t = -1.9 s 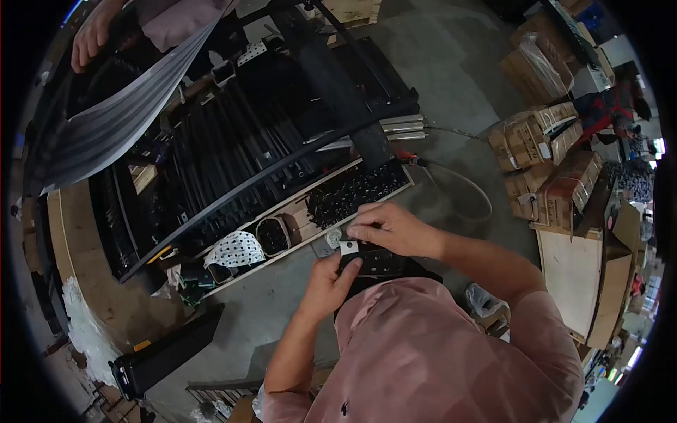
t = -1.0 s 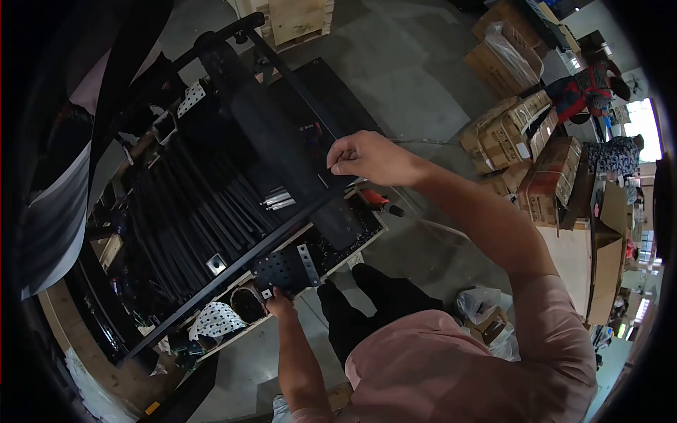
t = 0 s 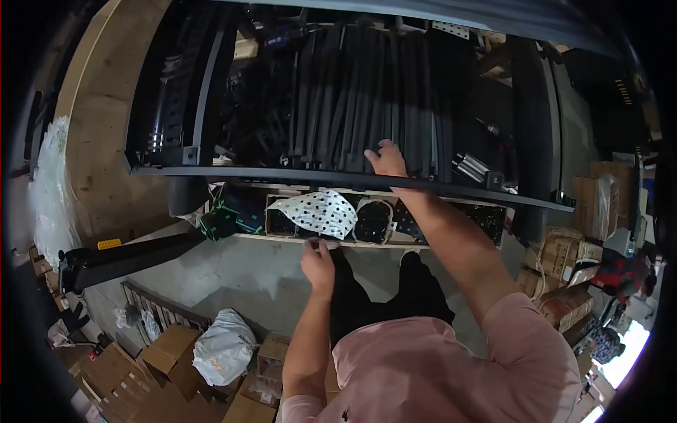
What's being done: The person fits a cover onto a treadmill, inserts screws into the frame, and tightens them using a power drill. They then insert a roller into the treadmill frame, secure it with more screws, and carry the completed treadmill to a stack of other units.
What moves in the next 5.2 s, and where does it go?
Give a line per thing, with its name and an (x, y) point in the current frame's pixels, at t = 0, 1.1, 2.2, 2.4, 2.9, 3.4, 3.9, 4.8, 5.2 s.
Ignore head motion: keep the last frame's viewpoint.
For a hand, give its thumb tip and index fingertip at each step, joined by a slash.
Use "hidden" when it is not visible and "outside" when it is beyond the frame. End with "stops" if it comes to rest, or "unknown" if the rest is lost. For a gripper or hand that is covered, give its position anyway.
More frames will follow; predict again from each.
orange pneumatic screwdriver: (511, 225) (511, 225) (511, 225) (511, 225) (511, 225) (520, 230) (566, 289) (532, 299) (531, 257)
long black strip: (387, 106) (413, 258) hidden hidden hidden hidden hidden hidden hidden
white sheet with black dots: (316, 213) (316, 205) (368, 230) stops
left hand: (326, 242)/(320, 243) (312, 230)/(309, 225) (254, 113)/(254, 96) (251, 145)/(256, 127) (502, 232)/(495, 231) (526, 249)/(519, 247) (561, 276)/(551, 279) (351, 233)/(359, 222) (335, 210)/(348, 200)
right hand: (370, 152)/(380, 146) (458, 353)/(457, 347) (393, 112)/(387, 118) (403, 139)/(403, 132) (503, 248)/(512, 241) (523, 240)/(528, 228) (576, 299)/(568, 287) (561, 297)/(549, 255) (580, 255)/(568, 213)

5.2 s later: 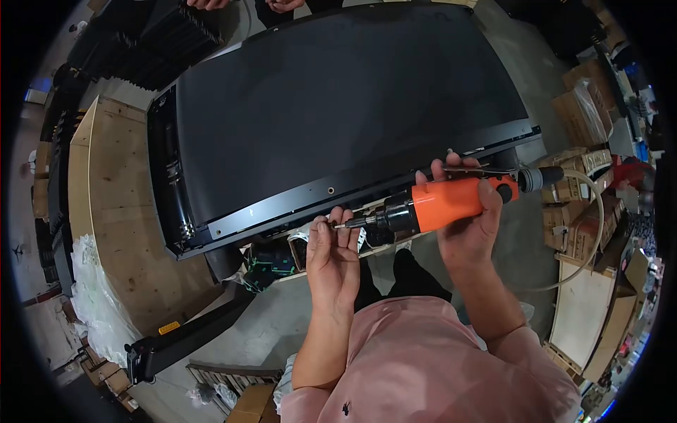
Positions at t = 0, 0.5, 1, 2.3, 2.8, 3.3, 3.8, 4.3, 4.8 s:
orange pneumatic screwdriver: (450, 203) (452, 216) (404, 178) (351, 194) (341, 193) stops
white sheet with black dots: (354, 235) (354, 235) (354, 235) (329, 232) (324, 231) hidden hidden hidden hidden
silver socket wrench: hidden hidden hidden hidden hidden (322, 234) (321, 220) (305, 312) (308, 307)
left hand: (319, 228)/(324, 219) (338, 210)/(343, 205) (328, 186)/(345, 179) (331, 235)/(325, 241) (317, 222)/(328, 229) (337, 250)/(333, 240) (336, 230)/(332, 222) (306, 304)/(305, 303) (301, 290)/(306, 285)
right hand: (488, 182)/(468, 159) (486, 240)/(477, 192) (425, 185)/(421, 145) (369, 221)/(374, 165) (364, 254)/(363, 245) (353, 251)/(353, 246) (363, 220)/(361, 218) (307, 259)/(310, 256) (298, 260)/(296, 255)

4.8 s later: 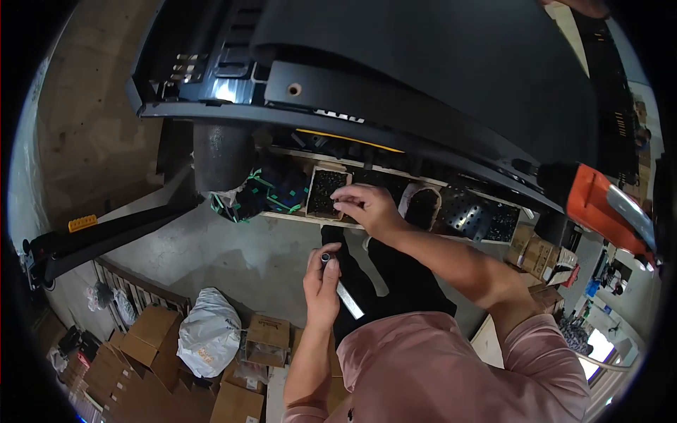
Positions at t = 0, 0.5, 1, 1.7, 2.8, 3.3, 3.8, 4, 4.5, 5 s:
orange pneumatic screwdriver: (608, 211) (608, 211) (608, 211) (631, 223) (639, 199) (636, 210) (637, 205) (635, 171) (605, 278) (565, 280)
silver socket wrench: (343, 291) (474, 311) (507, 322) (449, 199) (442, 198) (425, 202) (410, 197) (394, 202) (361, 211) (361, 211)
left hand: (334, 259)/(338, 250) (492, 270)/(488, 255) (541, 283)/(538, 275) (470, 157)/(471, 146) (455, 151)/(456, 142) (443, 159)/(443, 149) (430, 158)/(427, 147) (405, 197)/(399, 192) (429, 219)/(428, 213) (435, 219)/(433, 216)
right hand: (339, 208)/(336, 199) (515, 268)/(518, 256) (549, 291)/(554, 285) (610, 265)/(630, 178) (634, 217)/(637, 162) (623, 231)/(632, 179) (627, 238)/(631, 175) (642, 173)/(631, 132) (614, 294)/(609, 264) (574, 279)/(568, 263)

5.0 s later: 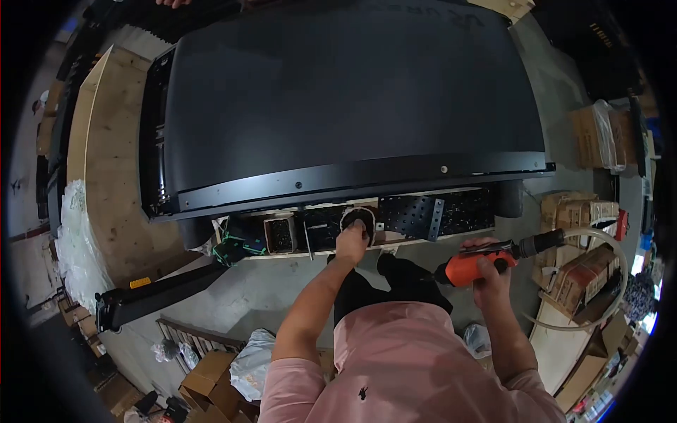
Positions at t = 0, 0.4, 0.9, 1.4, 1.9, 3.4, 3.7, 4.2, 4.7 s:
orange pneumatic screwdriver: (478, 264) (378, 230) (204, 214) (175, 236) (147, 212) (135, 191) (128, 276) (527, 282) (527, 264)
left hand: (364, 233)/(362, 231) (254, 244)/(259, 233) (154, 234)/(159, 227) (172, 223)/(178, 217) (184, 210)/(192, 200) (220, 206)/(222, 194) (262, 223)/(259, 214) (370, 234)/(367, 231) (381, 228)/(379, 224)
right hand: (482, 262)/(481, 242) (388, 217)/(375, 189) (173, 195)/(180, 178) (152, 253)/(155, 213) (123, 224)/(116, 201) (109, 210)/(113, 190) (113, 340)/(99, 285) (528, 288)/(526, 270) (530, 264)/(530, 248)

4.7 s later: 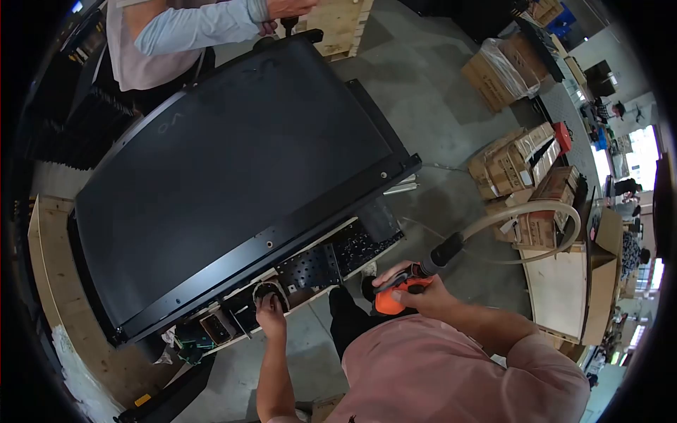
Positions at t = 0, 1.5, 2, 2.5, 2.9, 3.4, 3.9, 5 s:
orange pneumatic screwdriver: (402, 290) (458, 135) (428, 136) (419, 149) (425, 160) (437, 148) (376, 217) (230, 258)
left hand: (278, 297)/(276, 294) (386, 175)/(399, 173) (343, 205)/(352, 217) (295, 291)/(302, 294) (269, 304)/(268, 302) (263, 307)/(262, 307) (268, 288)/(265, 279) (281, 265)/(297, 263)
right hand: (393, 297)/(387, 280) (458, 140)/(446, 114) (416, 155)/(407, 136) (423, 165)/(406, 144) (424, 154)/(420, 130) (450, 128)/(433, 106) (400, 185)/(376, 174) (223, 273)/(209, 255)

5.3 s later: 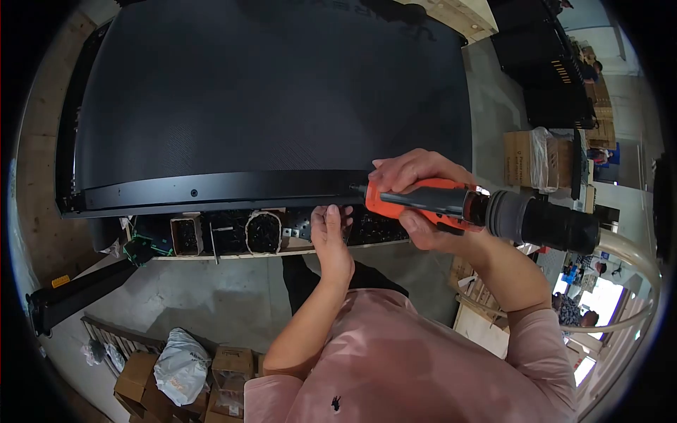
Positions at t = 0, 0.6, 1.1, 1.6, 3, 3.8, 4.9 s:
orange pneumatic screwdriver: (423, 201) (431, 209) (529, 269) (446, 216) hidden hidden (436, 219)
black perforated metal plate: (299, 224) (299, 224) (299, 224) (299, 224) (390, 252) (393, 258) (323, 222)
left hand: (331, 207)/(337, 206) (351, 191)/(348, 185) (364, 238)/(364, 241) (379, 214)/(372, 204) (380, 269)/(378, 261) (302, 209)/(297, 214) (311, 285)/(315, 281)
right hand: (397, 216)/(399, 184) (410, 211)/(408, 175) (526, 282)/(525, 256) (427, 226)/(426, 214) (399, 241)/(395, 238) (402, 245)/(400, 243) (356, 246)/(355, 229)

